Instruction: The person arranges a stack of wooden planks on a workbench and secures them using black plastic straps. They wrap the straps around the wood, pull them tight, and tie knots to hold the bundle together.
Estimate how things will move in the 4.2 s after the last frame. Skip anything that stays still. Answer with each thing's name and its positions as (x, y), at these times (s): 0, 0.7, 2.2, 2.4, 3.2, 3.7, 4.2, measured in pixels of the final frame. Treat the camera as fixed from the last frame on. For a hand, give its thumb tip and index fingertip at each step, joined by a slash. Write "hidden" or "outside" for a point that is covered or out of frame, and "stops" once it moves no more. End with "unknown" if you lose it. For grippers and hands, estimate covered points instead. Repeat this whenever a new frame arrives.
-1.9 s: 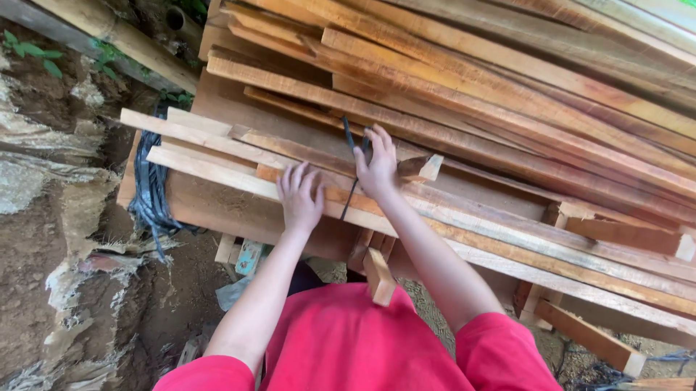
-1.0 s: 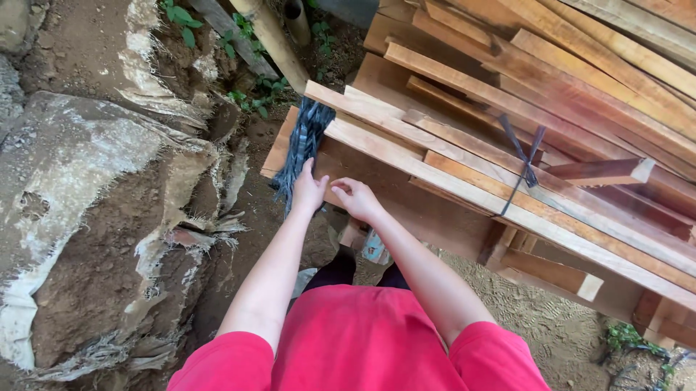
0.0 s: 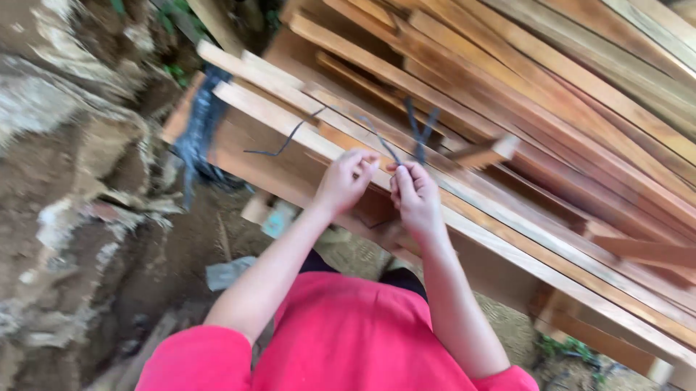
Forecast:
black plastic strap: (375, 139) (586, 200) (577, 199) (572, 200) (608, 232) (556, 258) (553, 277)
bundle of wooden planks: (511, 230) (511, 230) (538, 234) (538, 236) (555, 237) stops
left hand: (373, 162)/(379, 160) (595, 260)/(592, 221) (551, 268)/(586, 230) (558, 269)/(590, 231) (624, 247)/(615, 269) (609, 333)/(578, 315) (601, 238)/(596, 233)
right hand: (403, 169)/(388, 169) (628, 243)/(623, 244) (612, 241)/(615, 239) (609, 241)/(611, 240) (644, 274)/(648, 263) (571, 276)/(556, 273) (554, 269)/(553, 282)

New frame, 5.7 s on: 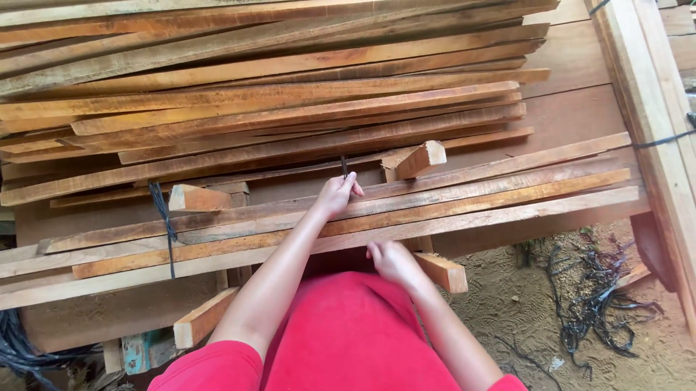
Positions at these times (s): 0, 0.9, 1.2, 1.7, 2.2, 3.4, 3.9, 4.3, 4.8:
black plastic strap: (345, 171) (354, 215) (345, 198) (363, 206) (357, 211) (353, 203) (348, 178) (353, 167) (357, 212)
left hand: (354, 175)/(360, 196) (335, 174)/(339, 194) (335, 171)/(339, 191) (353, 175)/(356, 197) (345, 170)/(349, 190) (343, 168)/(348, 188) (344, 175)/(355, 174) (358, 168)/(357, 157) (351, 172)/(351, 187)
right hand: (369, 246)/(371, 260) (386, 197)/(364, 194) (349, 212)/(347, 210) (351, 154)/(345, 155) (380, 157)/(381, 150) (359, 199)/(357, 197) (353, 184)/(352, 182) (350, 185)/(351, 193) (350, 179)/(351, 190)

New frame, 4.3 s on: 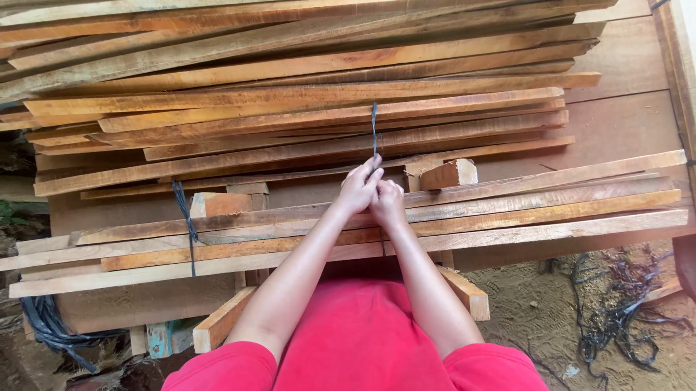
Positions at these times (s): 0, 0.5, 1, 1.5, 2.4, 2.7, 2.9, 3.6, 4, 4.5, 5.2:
black plastic strap: (375, 168) (377, 215) (378, 213) (374, 192) (377, 209) (375, 194) (379, 198) (372, 206) stops
left hand: (381, 170)/(380, 157) (373, 172)/(371, 187) (374, 189)/(374, 185) (374, 189)/(374, 188) (373, 183)/(370, 182) (373, 178)/(374, 182) (375, 173)/(378, 180) (367, 173)/(373, 184) (373, 196)/(371, 207) (375, 185)/(378, 197) (373, 181)/(376, 189)
right hand: (371, 186)/(372, 195) (372, 181)/(371, 193) (378, 180)/(376, 186) (379, 191)/(372, 183) (372, 196)/(373, 193) (376, 186)/(372, 181) (381, 184)/(374, 191) (373, 225)/(374, 226) (373, 223)/(375, 224) stops

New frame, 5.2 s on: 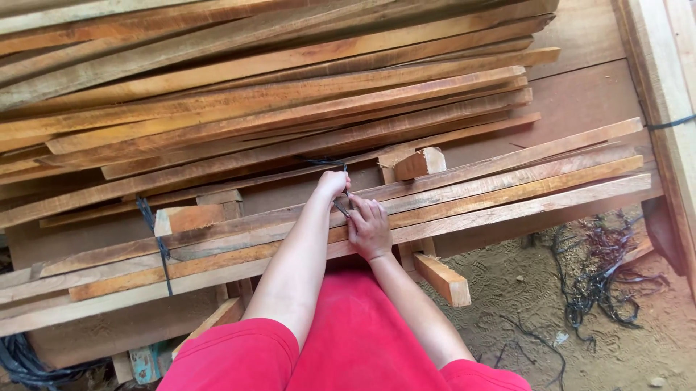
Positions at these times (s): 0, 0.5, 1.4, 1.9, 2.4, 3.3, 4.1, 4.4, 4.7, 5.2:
black plastic strap: (345, 203) (347, 202) (350, 192) (347, 203) (349, 203) (351, 201) (346, 182) (348, 192) (345, 187) (340, 177)
left hand: (347, 175)/(351, 183) (348, 171)/(354, 182) (352, 185)/(353, 185) (347, 168)/(352, 179) (349, 182)/(348, 186) (338, 160)/(345, 164) (344, 156)/(347, 159) (336, 162)/(340, 166) (333, 151)/(337, 153) (332, 105)/(335, 105)
right hand: (347, 215)/(349, 215) (347, 217)/(347, 215) (348, 196)/(346, 209) (344, 218)/(346, 225) (346, 217)/(347, 222) (341, 152)/(342, 155) (346, 189)/(345, 187) (346, 200)/(344, 202) (349, 184)/(344, 187) (343, 188)/(341, 182)

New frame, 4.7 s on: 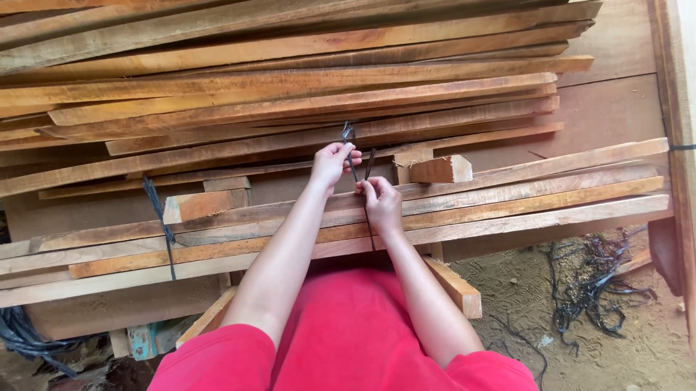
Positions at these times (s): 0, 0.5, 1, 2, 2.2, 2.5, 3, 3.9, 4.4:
black plastic strap: (358, 185) (356, 174) (360, 190) (361, 190) (361, 189) (362, 191) (363, 193) (369, 202) (369, 197)
left hand: (348, 145)/(352, 148) (355, 100)/(358, 99) (353, 186)/(358, 179) (344, 183)/(346, 180) (339, 186)/(341, 184) (357, 184)/(362, 176) stops

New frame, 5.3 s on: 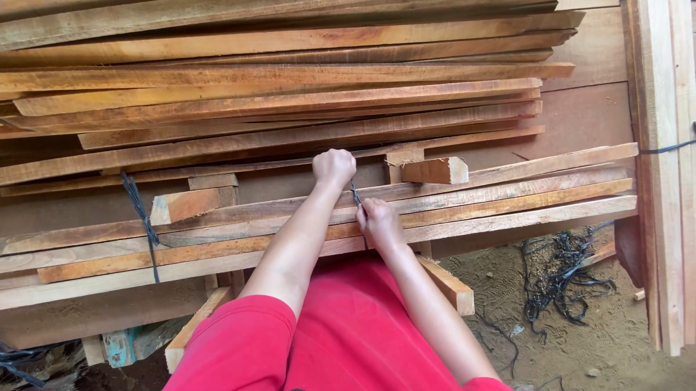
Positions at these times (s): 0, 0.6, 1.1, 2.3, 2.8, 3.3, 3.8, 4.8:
bundle of wooden planks: (329, 226) (329, 226) (329, 226) (329, 226) (329, 226) (310, 223) (301, 225) (301, 231)
left hand: (344, 159)/(346, 167) (344, 158)/(348, 167) (347, 155)/(348, 160) (307, 216)/(289, 194) (312, 253)/(290, 222) (314, 254)/(289, 221) (307, 253)/(289, 223) (251, 229)/(284, 244)
right hand: (364, 207)/(367, 217) (353, 205)/(368, 211) (358, 203)/(366, 214) (360, 209)/(369, 193) (366, 216)/(372, 194) (315, 224)/(323, 188) (300, 227)/(321, 201) (315, 223)/(327, 201)

